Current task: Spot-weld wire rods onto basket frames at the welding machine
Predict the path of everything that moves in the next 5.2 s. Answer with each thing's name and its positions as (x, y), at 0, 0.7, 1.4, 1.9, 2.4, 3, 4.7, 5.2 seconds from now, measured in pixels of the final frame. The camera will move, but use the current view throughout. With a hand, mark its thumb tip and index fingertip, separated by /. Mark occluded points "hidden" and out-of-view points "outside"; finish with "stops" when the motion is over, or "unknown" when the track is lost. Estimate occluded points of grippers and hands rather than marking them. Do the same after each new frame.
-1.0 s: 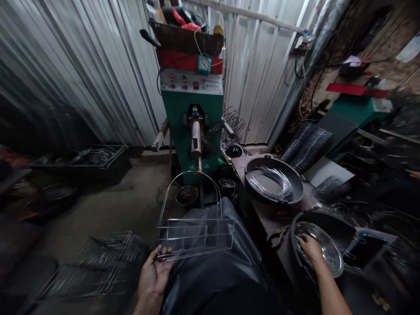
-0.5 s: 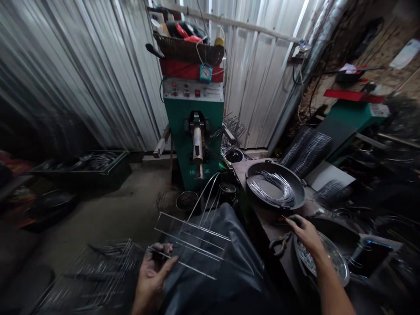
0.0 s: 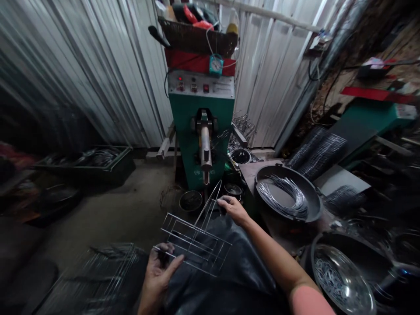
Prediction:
wire basket frame with arched handle: (196, 238) (194, 224) (193, 213) (192, 213) (190, 209) (189, 216) (196, 225) (173, 229)
short wire piece: (217, 200) (212, 193) (211, 185) (210, 185) hidden hidden hidden hidden
left hand: (181, 255)/(167, 249) (176, 230)/(169, 230) (178, 215)/(172, 215) (177, 214)/(171, 215) (177, 212)/(170, 212) (172, 218)/(167, 217) (185, 268)/(193, 263) (174, 245)/(169, 242)
right hand: (216, 199)/(218, 207) (212, 192)/(213, 199) (210, 184)/(212, 190) (209, 183)/(210, 189) (212, 211)/(209, 214) (206, 220)/(203, 227) unknown

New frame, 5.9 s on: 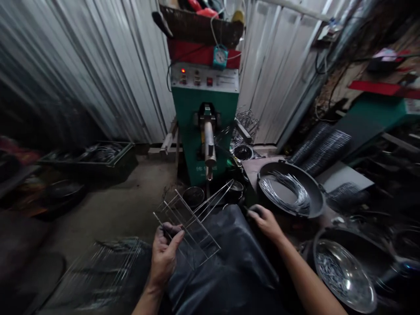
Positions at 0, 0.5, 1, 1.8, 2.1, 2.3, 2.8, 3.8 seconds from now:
wire basket frame with arched handle: (190, 225) (192, 229) (191, 221) (194, 210) (192, 211) (193, 211) (192, 211) (185, 206)
short wire piece: (247, 210) (217, 197) (213, 189) (214, 182) (214, 182) hidden hidden hidden
left hand: (180, 231)/(170, 229) (182, 234)/(173, 230) (184, 222)/(179, 222) (188, 208)/(180, 206) (187, 208)/(179, 204) (187, 208)/(179, 205) (186, 207)/(178, 208) (179, 201)/(173, 200)
right hand: (251, 211)/(251, 214) (217, 196)/(218, 204) (214, 189)/(214, 195) (213, 180)/(215, 185) (216, 181)/(216, 186) (219, 181)/(217, 179) (217, 182)/(215, 182) (214, 181)/(212, 181)

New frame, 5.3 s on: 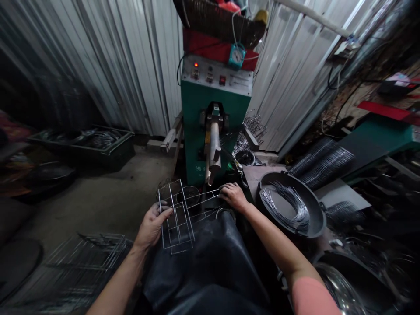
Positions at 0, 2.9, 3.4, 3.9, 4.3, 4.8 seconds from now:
rectangular wire basket frame: hidden (74, 269) (74, 269) (74, 269) (69, 272) (125, 238)

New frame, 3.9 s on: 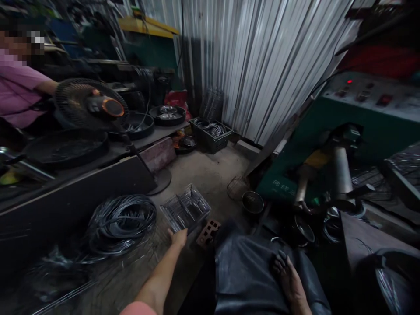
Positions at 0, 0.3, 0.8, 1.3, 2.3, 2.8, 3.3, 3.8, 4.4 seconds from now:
rectangular wire basket frame: (186, 207) (187, 206) (234, 213) (304, 243) hidden hidden (289, 221) (289, 222) (289, 225)
U-shaped wire rod: hidden hidden hidden hidden hidden outside outside (344, 251) (331, 242)
left hand: (187, 232)/(188, 233) (175, 212)/(176, 213) (217, 202)/(226, 202) (281, 222)/(273, 214) unknown
right hand: (286, 257)/(280, 253) (284, 257)/(279, 252) (287, 242)/(286, 232) (344, 269)/(327, 266) outside outside outside (359, 251)/(350, 247) (336, 236)/(330, 234)

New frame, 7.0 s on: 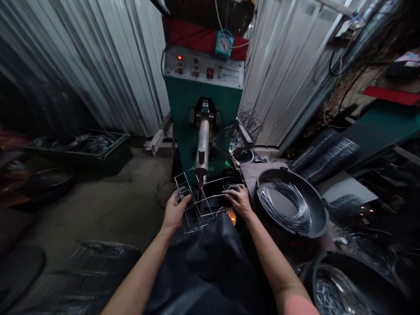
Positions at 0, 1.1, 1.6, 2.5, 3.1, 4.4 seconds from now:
rectangular wire basket frame: (195, 201) (193, 196) (195, 197) (173, 224) (156, 309) (189, 211)
U-shaped wire rod: (228, 199) (218, 186) (219, 186) (214, 203) (204, 189) (214, 203)
left hand: (191, 194)/(188, 188) (189, 190)/(186, 184) (189, 187)/(187, 182) (159, 219)/(158, 209) (139, 275)/(148, 273) (184, 210)/(179, 203)
right hand: (226, 195)/(223, 192) (213, 187)/(212, 186) (213, 184)/(212, 184) (212, 209)/(211, 200) (210, 301)/(204, 301) (206, 199)/(206, 198)

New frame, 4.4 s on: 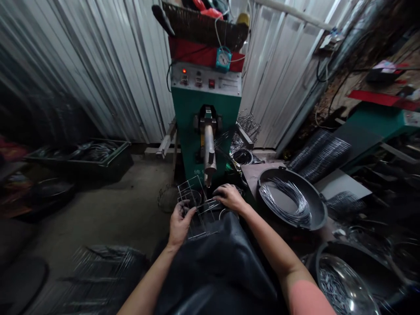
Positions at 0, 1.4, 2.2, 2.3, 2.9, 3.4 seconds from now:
rectangular wire basket frame: (199, 208) (202, 199) (202, 201) (202, 200) (199, 196) (199, 196)
U-shaped wire rod: (221, 200) (224, 189) (225, 188) (225, 188) (221, 185) (221, 183)
left hand: (195, 207)/(189, 202) (199, 193)/(194, 188) (199, 192)/(195, 188) (199, 192)/(195, 189) (196, 191)/(191, 190) (197, 187)/(191, 187)
right hand: (214, 197)/(214, 196) (214, 185)/(216, 186) (219, 188)/(221, 185) (221, 188)/(223, 188) (217, 186)/(220, 188) (216, 183)/(220, 184)

